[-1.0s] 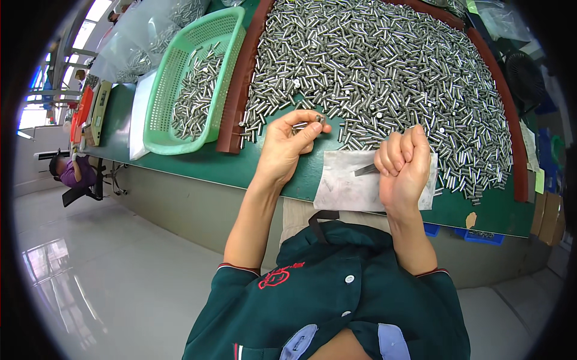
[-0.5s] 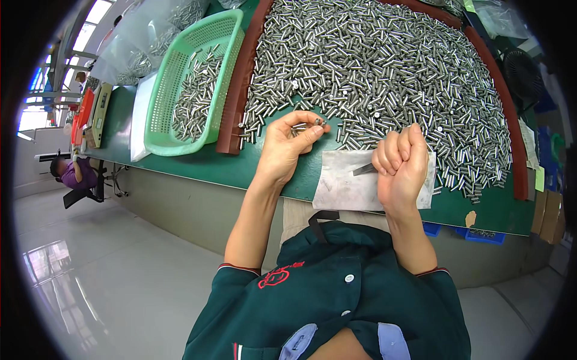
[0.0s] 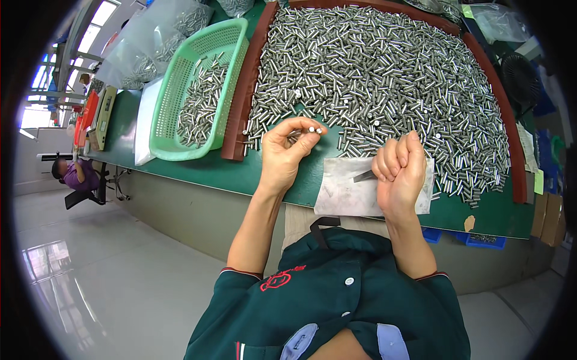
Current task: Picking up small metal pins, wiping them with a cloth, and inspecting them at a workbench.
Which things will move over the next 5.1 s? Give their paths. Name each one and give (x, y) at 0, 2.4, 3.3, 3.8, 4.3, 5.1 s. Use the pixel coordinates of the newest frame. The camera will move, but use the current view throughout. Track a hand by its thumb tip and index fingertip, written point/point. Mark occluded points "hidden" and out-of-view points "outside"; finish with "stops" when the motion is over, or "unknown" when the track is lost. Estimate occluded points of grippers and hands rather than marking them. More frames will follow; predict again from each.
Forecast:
small bunch of steel pins: (314, 130) (310, 129) (344, 175) (350, 175) (348, 175) (342, 172)
left hand: (315, 137)/(313, 129) (307, 131)/(316, 122) (345, 180)/(341, 174) (342, 180)/(338, 178) (340, 178)/(335, 178) (330, 172)/(327, 172)

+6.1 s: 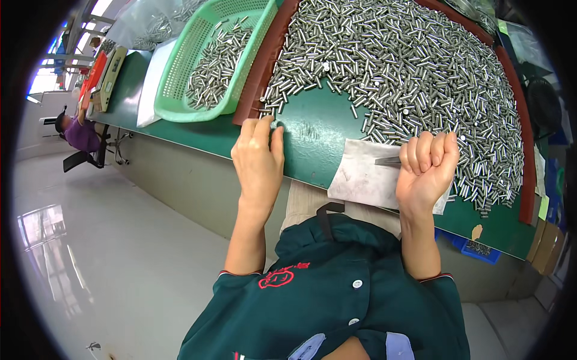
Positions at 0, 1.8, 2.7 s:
left hand: (274, 130)/(269, 122) (342, 133)/(334, 100) (318, 184)/(325, 174)

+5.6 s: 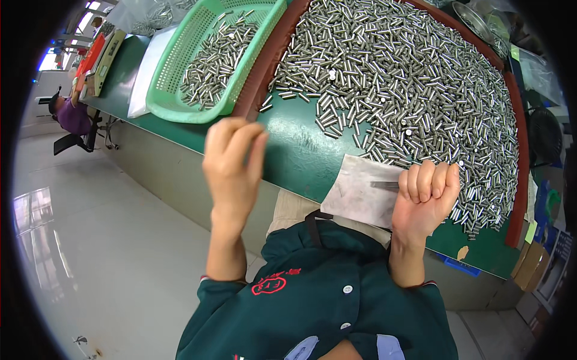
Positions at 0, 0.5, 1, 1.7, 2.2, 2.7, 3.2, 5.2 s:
flat metal scraper tool: hidden (386, 186) (388, 186) (398, 178) (391, 183) (388, 187) (387, 191) hidden
small steel pin: hidden (307, 96) (273, 97) (165, 190) hidden hidden hidden hidden
left hand: (257, 135)/(253, 132) (304, 99)/(299, 97) (275, 109)/(270, 111) (165, 193)/(169, 195) (189, 180)/(179, 169) (268, 119)/(265, 115) (266, 116)/(264, 118) (334, 150)/(333, 144)

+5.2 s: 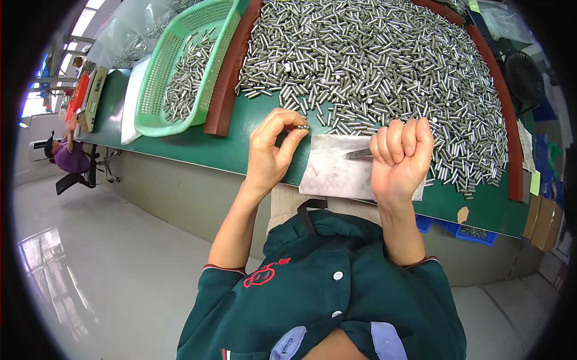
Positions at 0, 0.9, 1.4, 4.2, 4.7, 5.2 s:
small bunch of steel pins: (302, 127) (314, 130) (320, 133) hidden (300, 112) (315, 123)
left hand: (301, 131)/(298, 126) (354, 144)/(358, 138) (314, 133)/(322, 131) (288, 121)/(279, 124) (294, 116)/(300, 112) (315, 127)/(321, 121)

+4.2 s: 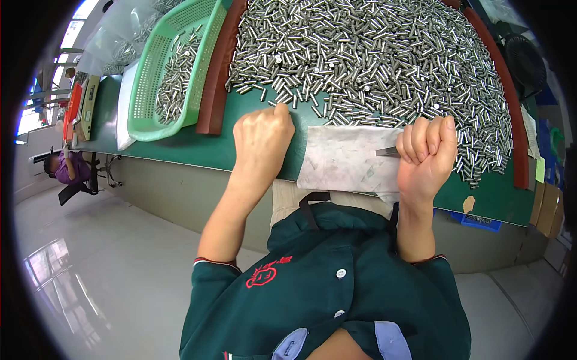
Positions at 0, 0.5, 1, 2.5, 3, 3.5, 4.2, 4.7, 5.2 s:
small bunch of steel pins: hidden (295, 105) (312, 116) hidden hidden hidden hidden hidden hidden
small bunch of steel pins: hidden hidden hidden (275, 106) (293, 118) (296, 119) (364, 152) stops
left hand: (284, 115)/(274, 118) (290, 109)/(295, 105) (312, 120)/(318, 112) (271, 112)/(267, 111) (285, 119)/(297, 108) (295, 122)/(306, 115) (353, 156)/(353, 152) stops

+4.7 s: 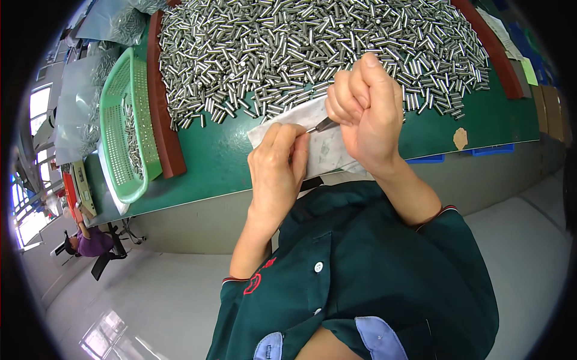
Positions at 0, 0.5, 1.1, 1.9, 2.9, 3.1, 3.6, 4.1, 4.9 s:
flat metal scraper tool: (327, 124) (327, 124) (322, 124) (315, 123) (321, 126) (321, 123) stops
small bunch of steel pins: (311, 130) (312, 131) (312, 128) (255, 127) (209, 124) (239, 123) (315, 127) stops
left hand: (301, 138)/(298, 137) (302, 138)/(299, 138) (301, 137)/(299, 138) (243, 126)/(257, 118) (205, 128)/(208, 124) (240, 129)/(240, 126) (310, 132)/(306, 133) stops
right hand: (371, 57)/(366, 102) (371, 57)/(368, 104) (328, 70)/(336, 115) (350, 55)/(357, 99) (364, 58)/(366, 102) (365, 53)/(364, 97) (379, 54)/(375, 98) (374, 55)/(369, 102) (370, 58)/(365, 105)

